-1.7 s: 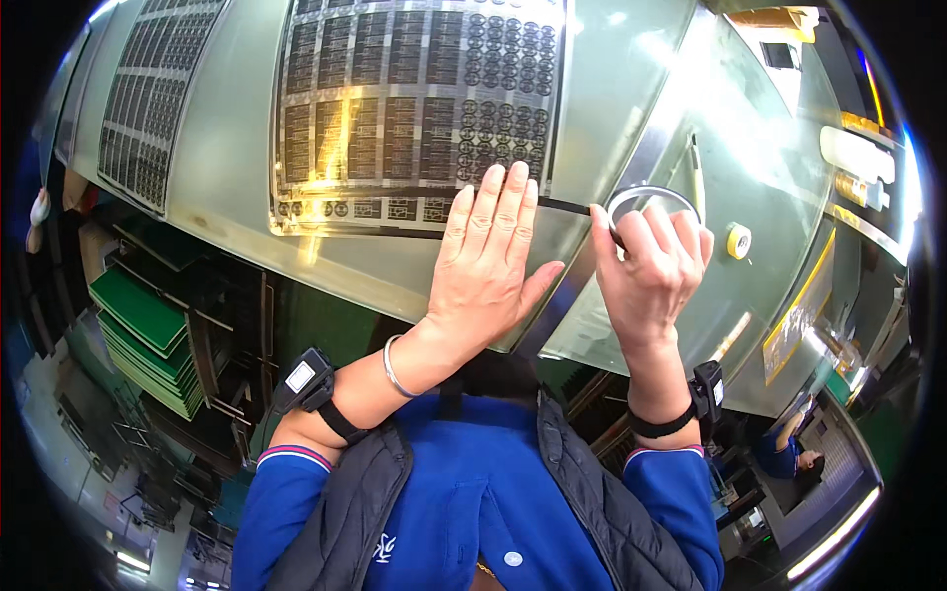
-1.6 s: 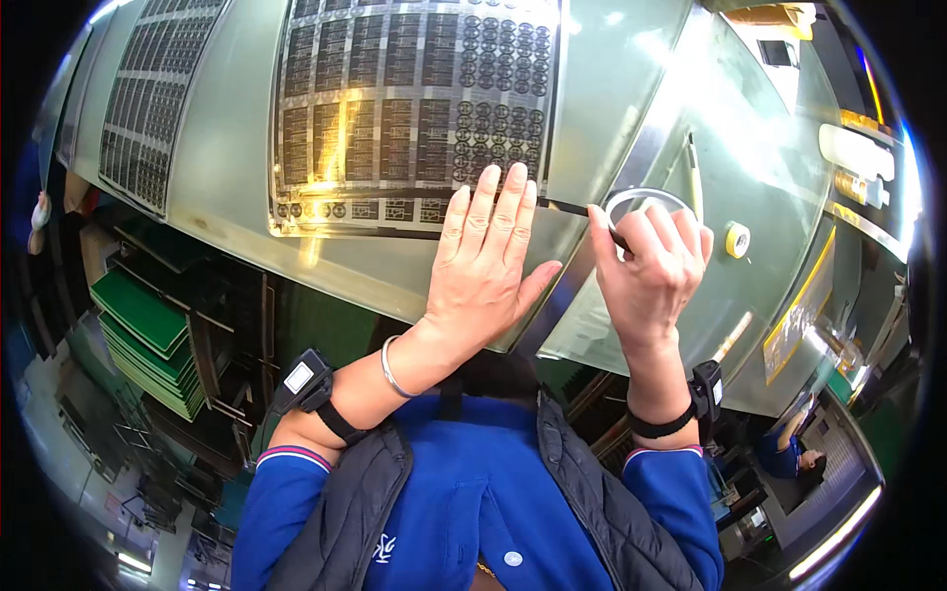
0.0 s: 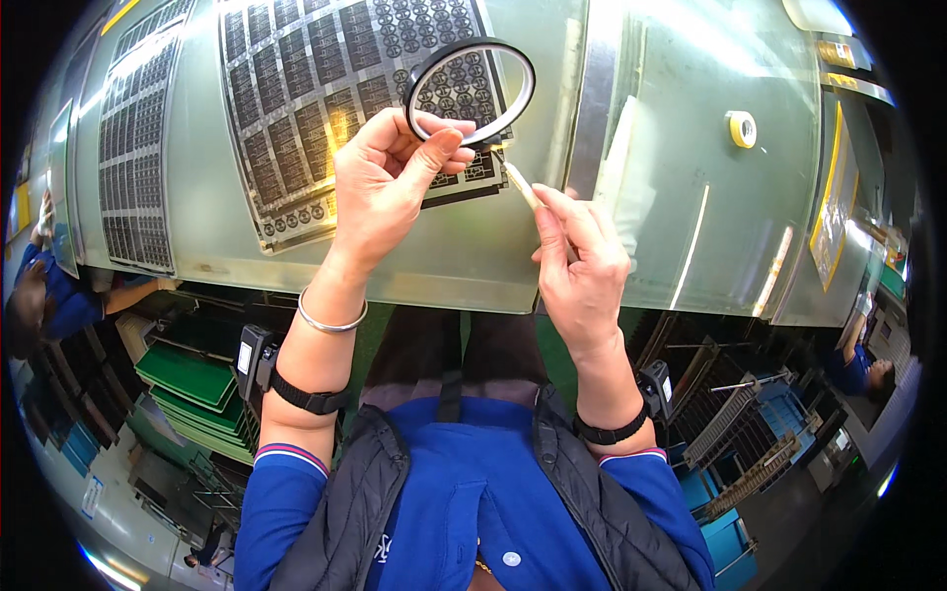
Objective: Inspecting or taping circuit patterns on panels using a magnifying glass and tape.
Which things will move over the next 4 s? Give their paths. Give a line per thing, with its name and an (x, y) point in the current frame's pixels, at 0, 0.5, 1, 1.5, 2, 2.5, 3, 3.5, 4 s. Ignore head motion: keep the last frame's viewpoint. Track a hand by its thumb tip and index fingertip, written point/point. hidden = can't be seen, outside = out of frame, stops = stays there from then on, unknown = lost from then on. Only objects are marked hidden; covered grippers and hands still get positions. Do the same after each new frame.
black tape roll: (471, 93) (464, 93) (460, 92) (465, 94) (407, 93) (592, 48) (694, 28) (706, 60) (706, 60)
white pen-shaped craft knife: (525, 189) (523, 185) (523, 184) (525, 181) (557, 87) (673, 100) (671, 15) hidden hidden
black circuit pattern film sheet: (355, 92) (355, 92) (355, 92) (355, 92) (355, 92) (355, 92) (355, 92) (362, 37) (329, 40)
left hand: (448, 133)/(450, 130) (451, 135)/(451, 130) (451, 138)/(451, 132) (451, 140)/(453, 132) (381, 120)/(411, 120) (510, 81)/(515, 83) (497, 153)/(443, 95) (290, 155)/(277, 163) (301, 132)/(285, 131)
right hand: (542, 215)/(542, 196) (543, 211)/(539, 193) (542, 209)/(540, 190) (542, 207)/(540, 186) (501, 143)/(573, 92) (652, 107)/(664, 92) (666, 35)/(678, 18) (588, 39)/(612, 13) outside

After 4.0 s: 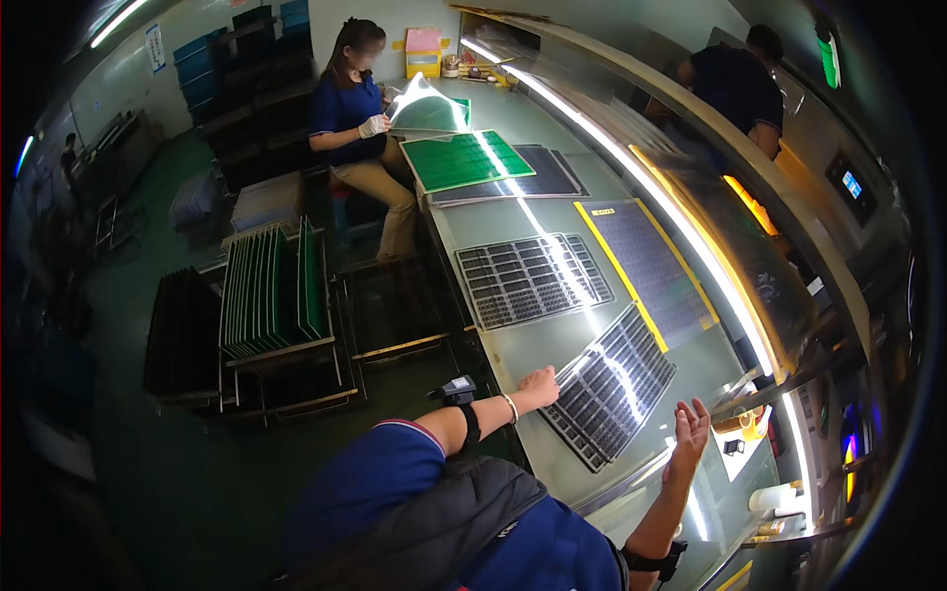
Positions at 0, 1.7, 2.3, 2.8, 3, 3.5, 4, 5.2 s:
black circuit pattern film sheet: (610, 387) (574, 401) (582, 403) (599, 387) (628, 372) (670, 406) stops
black circuit pattern film sheet: hidden (672, 345) (588, 389) (610, 294) (625, 357) hidden hidden hidden
left hand: (558, 388)/(550, 377) (501, 434)/(506, 428) (528, 404)/(530, 396) (633, 325)/(653, 320) (621, 407)/(629, 391) (512, 436)/(617, 356) (424, 573)/(679, 531) (587, 517)/(607, 527)
right hand: (682, 413)/(692, 400) (687, 403)/(683, 383) (537, 440)/(550, 414) (633, 381)/(638, 375) (634, 398)/(636, 394) (684, 403)/(689, 379) (816, 555)/(825, 515) outside

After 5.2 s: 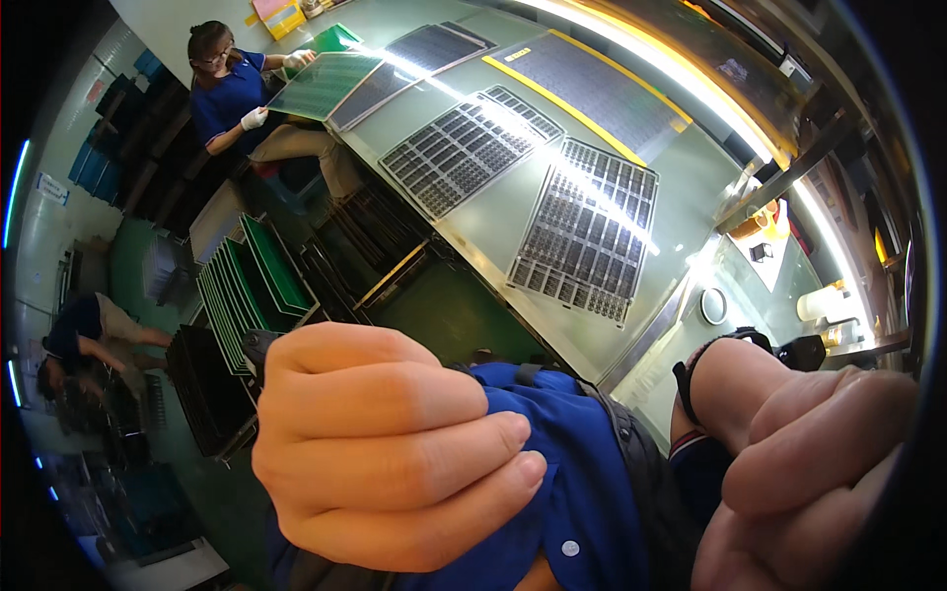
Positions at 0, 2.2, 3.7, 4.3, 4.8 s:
left hand: (516, 438)/(537, 460) outside (472, 535)/(528, 550) (462, 533)/(508, 550) (447, 488)/(483, 506)

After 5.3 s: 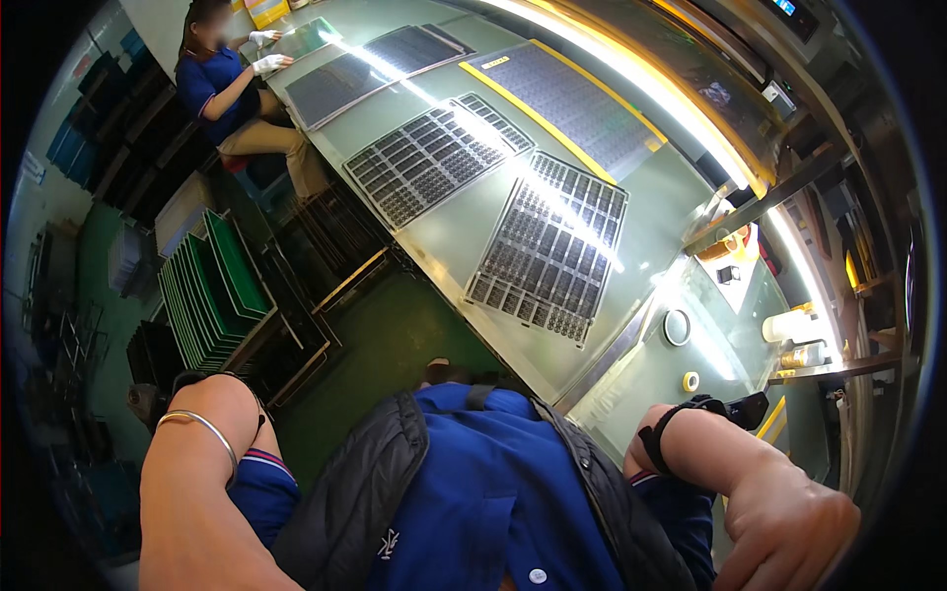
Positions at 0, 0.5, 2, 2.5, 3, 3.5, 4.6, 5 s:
small yellowish clear tape roll: (690, 381) (690, 381) (690, 381) (690, 381) (690, 381) (690, 381) (693, 392) (599, 383)

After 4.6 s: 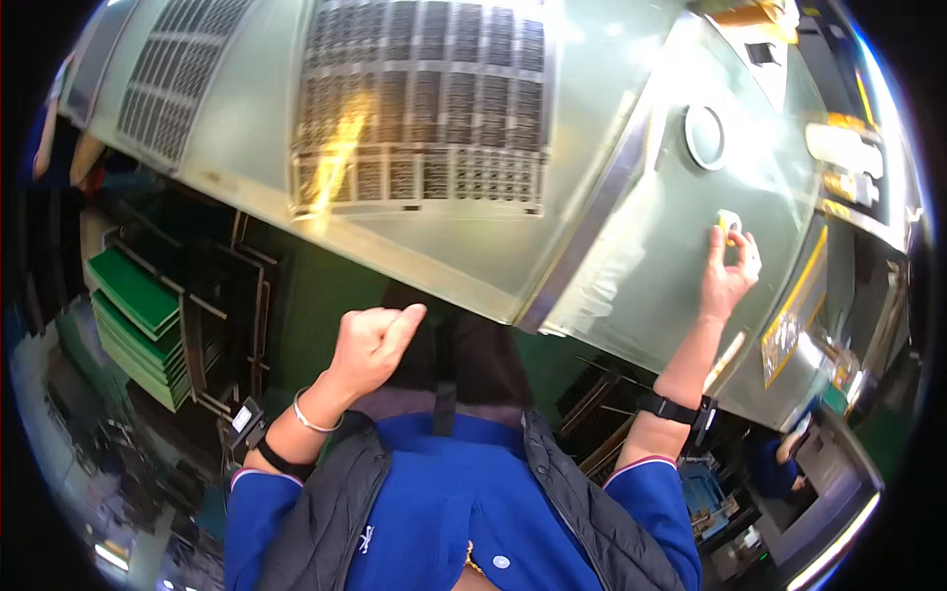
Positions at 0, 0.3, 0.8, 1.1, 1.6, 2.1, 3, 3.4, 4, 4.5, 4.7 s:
small yellowish clear tape roll: (728, 226) (580, 290) (474, 298) (461, 311) (469, 318) (474, 319) (596, 231) (597, 233) (587, 229) stops
left hand: (414, 316)/(384, 348) (442, 350)/(434, 301) (443, 331)/(449, 296) (428, 338)/(414, 271) (381, 287)/(410, 260) (388, 275)/(397, 275) (316, 214)/(308, 216) stops
right hand: (715, 230)/(730, 230) (599, 307)/(593, 277) (502, 320)/(459, 271) (486, 329)/(453, 330) (476, 340)/(462, 340) (465, 351)/(468, 334) (560, 214)/(586, 233) (558, 213)/(587, 228) (550, 213)/(577, 226) stops

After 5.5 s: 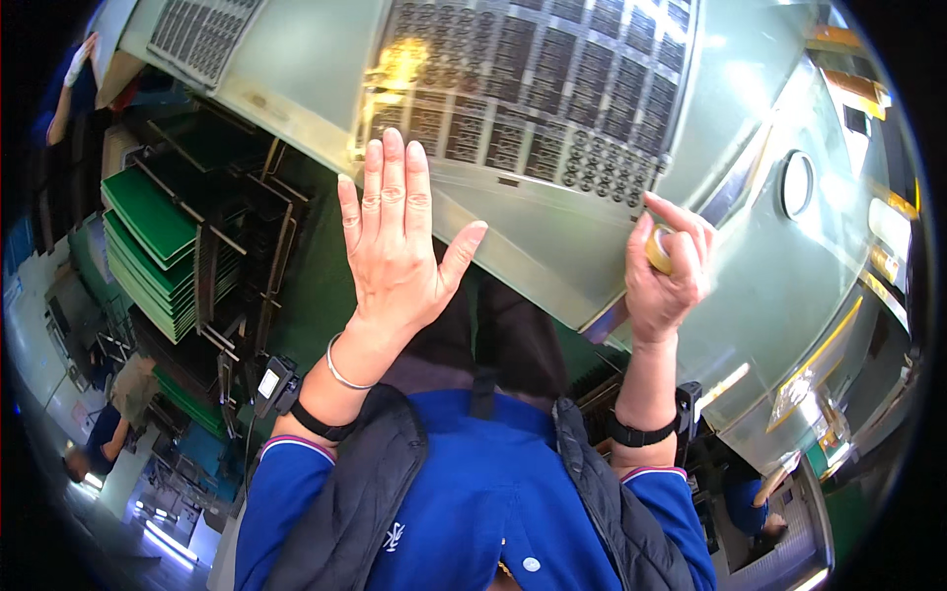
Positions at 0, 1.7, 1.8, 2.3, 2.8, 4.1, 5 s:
small yellowish clear tape roll: (660, 250) (642, 256) (645, 265) (684, 293) (688, 207) (719, 220) (703, 213)
left hand: (478, 227)/(424, 148) (627, 205)/(610, 199) (628, 204)/(610, 200) (644, 300)/(647, 249) (417, 128)/(410, 128) (379, 98)/(368, 91) (621, 238)/(621, 141)
right hand: (644, 219)/(655, 247) (640, 253)/(653, 260) (640, 280)/(652, 279) (632, 276)/(675, 306) (660, 216)/(678, 229) (687, 191)/(707, 212) (677, 186)/(703, 216)

